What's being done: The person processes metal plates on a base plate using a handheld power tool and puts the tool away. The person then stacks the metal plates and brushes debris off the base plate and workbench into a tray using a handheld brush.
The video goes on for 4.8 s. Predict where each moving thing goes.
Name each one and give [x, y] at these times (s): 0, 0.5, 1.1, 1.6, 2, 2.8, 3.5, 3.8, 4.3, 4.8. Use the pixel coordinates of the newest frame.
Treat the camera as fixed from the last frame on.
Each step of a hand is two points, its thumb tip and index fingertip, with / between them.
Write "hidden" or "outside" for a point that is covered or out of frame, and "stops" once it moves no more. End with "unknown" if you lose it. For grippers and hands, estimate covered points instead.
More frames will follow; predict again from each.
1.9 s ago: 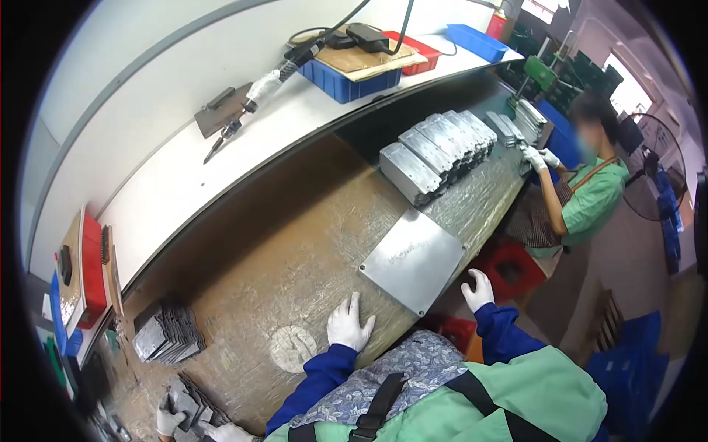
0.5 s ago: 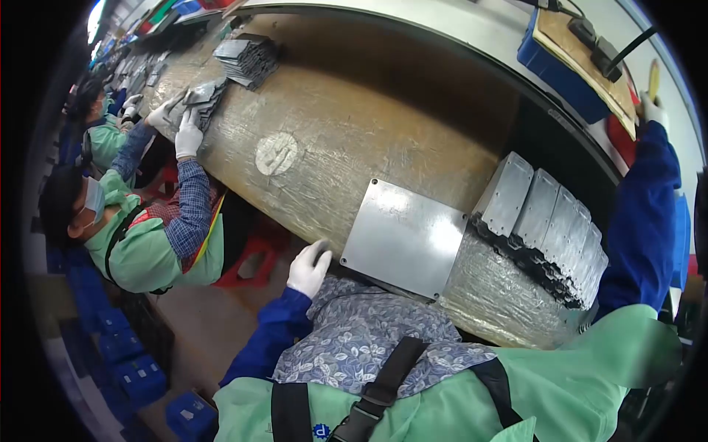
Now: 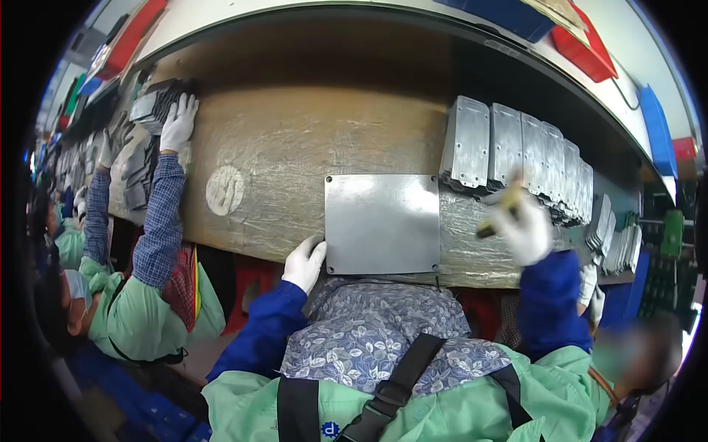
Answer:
square metal base plate: [382, 224] [369, 218] [271, 200] [272, 202] [273, 203] [266, 203] [283, 190] [284, 195] [281, 197] [276, 197]
yellow-handled brush: [504, 203] [436, 211] [359, 188] [372, 188] [383, 201] [254, 150] [296, 128] [364, 133] [358, 189] [302, 224]
left hand: [323, 246]/[321, 238] [311, 235]/[324, 237] [216, 210]/[232, 198] [215, 217]/[230, 204] [211, 216]/[230, 200] [205, 217]/[233, 209] [237, 214]/[229, 204] [241, 226]/[226, 212] [236, 222]/[232, 209] [205, 219]/[232, 205]
right hand: [494, 212]/[496, 201] [428, 220]/[440, 217] [357, 177]/[358, 171] [382, 176]/[382, 175] [386, 189]/[385, 188] [271, 134]/[270, 132] [315, 112]/[312, 117] [380, 126]/[378, 127] [374, 179]/[370, 176] [315, 217]/[308, 210]

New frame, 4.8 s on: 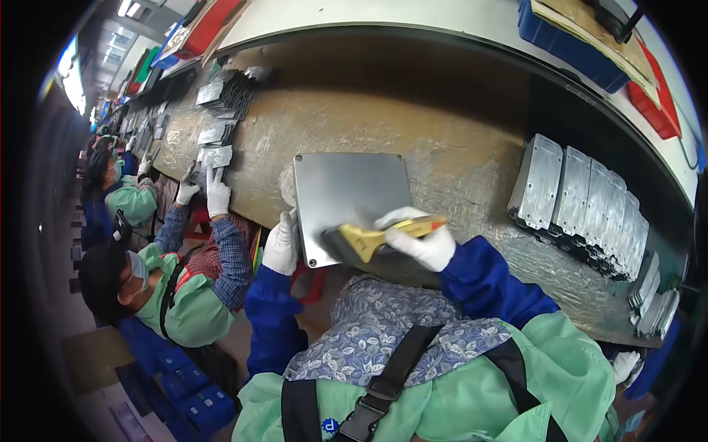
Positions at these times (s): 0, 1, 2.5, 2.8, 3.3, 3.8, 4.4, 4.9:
square metal base plate: [352, 206] [388, 205] [319, 223] [318, 207] [307, 197] [335, 188] [343, 195] [336, 190]
yellow-handled brush: [374, 239] [471, 230] [367, 169] [424, 141] [421, 180] [402, 227] [462, 202] [443, 215]
left hand: [280, 213]/[307, 203] [365, 252]/[388, 226] [304, 268]/[291, 247] [298, 264]/[284, 240] [291, 249]/[273, 227] [307, 228]/[301, 210] [297, 231]/[310, 222] [291, 225]/[305, 216]
right hand: [387, 235]/[381, 227] [484, 230]/[484, 222] [394, 143]/[383, 147] [455, 129]/[447, 131] [437, 167]/[435, 169] [420, 225]/[416, 215] [475, 218]/[475, 205] [456, 237]/[460, 219]

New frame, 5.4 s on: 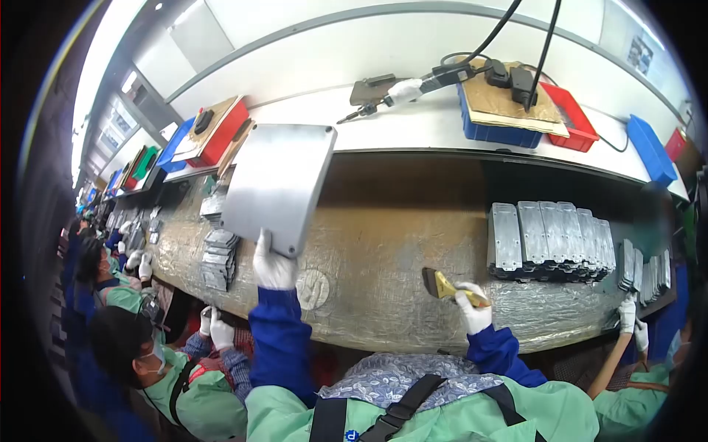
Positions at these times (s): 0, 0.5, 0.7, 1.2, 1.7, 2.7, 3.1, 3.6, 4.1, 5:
square metal base plate: [280, 188] [293, 136] [281, 140] stops
yellow-handled brush: [448, 288] [467, 326] [458, 314] [520, 296] [549, 300] [564, 296] [508, 296] [491, 314] [488, 325] [470, 311]
red plastic debris tray: [569, 118] [569, 118] [569, 118] [569, 118] [570, 113] [366, 347] [356, 405] [405, 375] [418, 371] [424, 373]
left hand: [261, 229]/[268, 217] [276, 158]/[283, 155] [299, 171]/[311, 174] [581, 136]/[582, 152] [562, 115]/[555, 119] [348, 385]/[337, 371] [333, 423]/[329, 412] [382, 381]/[378, 372] [398, 376]/[394, 368] [406, 380]/[400, 374]
right hand: [457, 295]/[457, 287] [472, 335]/[474, 328] [465, 325]/[467, 316] [527, 304]/[526, 294] [553, 306]/[552, 297] [561, 300]/[565, 295] [504, 300]/[508, 296] [484, 316]/[489, 309] [482, 327]/[485, 321] [463, 317]/[468, 311]

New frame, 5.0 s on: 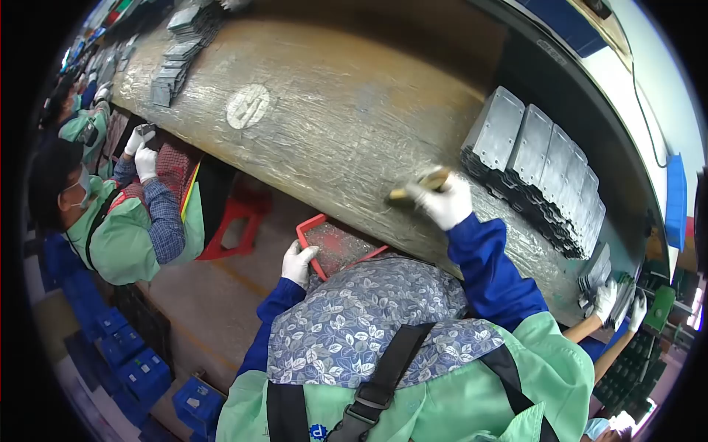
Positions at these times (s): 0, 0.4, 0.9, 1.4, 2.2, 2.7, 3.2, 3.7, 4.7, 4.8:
yellow-handled brush: [418, 187] [395, 159] [349, 145] [230, 119] [219, 96] [260, 56] [269, 43] [229, 30] [287, 5] outside
red plastic debris tray: [338, 246] [330, 243] [308, 236] [285, 226] [272, 212] [270, 213] [277, 216] [278, 217] [282, 213] [279, 211]
left hand: [314, 248]/[312, 237] [307, 245]/[305, 235] [289, 241]/[289, 234] [276, 233]/[277, 230] [268, 221]/[268, 222] [268, 222]/[268, 221] [274, 224]/[274, 222] [276, 226]/[273, 228] [280, 222]/[279, 218] [278, 222]/[278, 218]
right hand: [407, 189]/[416, 185] [389, 150]/[394, 147] [351, 125]/[357, 123] [232, 123]/[233, 117] [222, 94]/[222, 92] [258, 52]/[262, 48] [266, 35]/[270, 36] [227, 22]/[231, 21] outside outside

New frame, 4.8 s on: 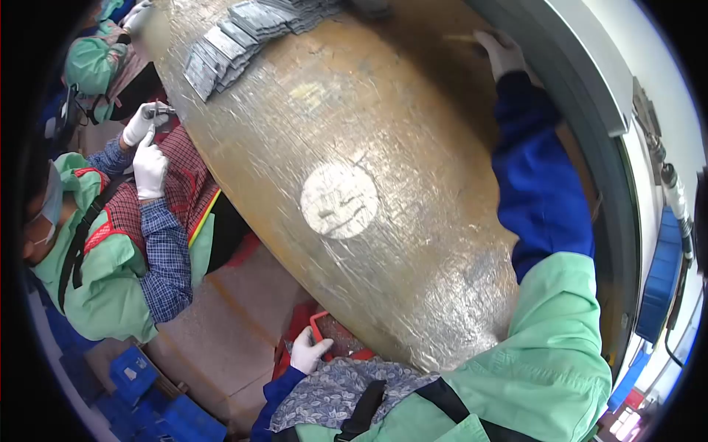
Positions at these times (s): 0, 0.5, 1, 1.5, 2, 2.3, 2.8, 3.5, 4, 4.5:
yellow-handled brush: [467, 40] [484, 211] [461, 273] [440, 317] [413, 338] [361, 348] [411, 373] [413, 390] [465, 180] [484, 125]
red plastic debris tray: [337, 337] [341, 341] [345, 347] [352, 352] [350, 353] [351, 352] [354, 353] [355, 356] [357, 355] [354, 350]
left hand: [329, 340]/[325, 328] [331, 342]/[328, 328] [331, 350]/[326, 335] [337, 353]/[333, 345] [334, 354]/[331, 346] [335, 353]/[331, 345] [336, 352]/[333, 343] stops
right hand: [477, 34]/[477, 33] [495, 208]/[494, 204] [472, 264]/[469, 256] [447, 316]/[444, 309] [426, 341]/[420, 334] [372, 359]/[367, 348] [422, 386]/[414, 376] [428, 401]/[416, 396] [476, 178]/[480, 170] [499, 119]/[499, 113]

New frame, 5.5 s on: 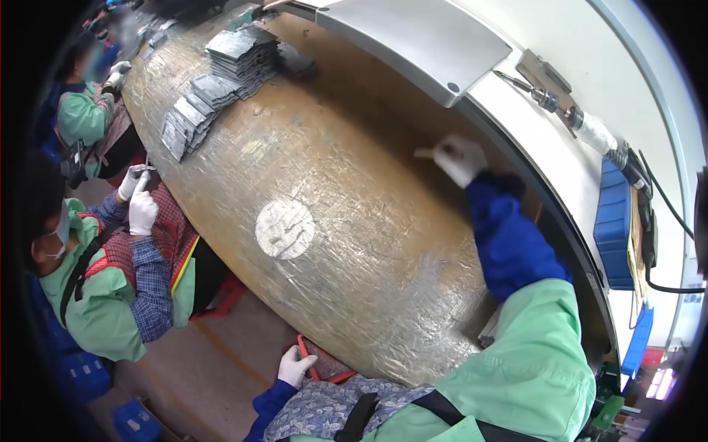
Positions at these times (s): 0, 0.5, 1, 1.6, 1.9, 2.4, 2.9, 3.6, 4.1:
yellow-handled brush: [431, 152] [389, 87] [421, 250] [430, 266] [480, 184] [476, 240] [477, 283] [463, 296] [437, 339]
red plastic debris tray: [323, 364] [322, 359] [323, 362] [324, 363] [324, 364] [322, 364] [324, 366] [330, 371] [332, 376]
right hand: [435, 149]/[441, 149] [397, 90]/[398, 88] [431, 248]/[431, 243] [440, 275]/[437, 266] [488, 186]/[487, 180] [478, 247]/[481, 241] [480, 289]/[477, 285] [460, 305]/[469, 304] [415, 360]/[426, 350]

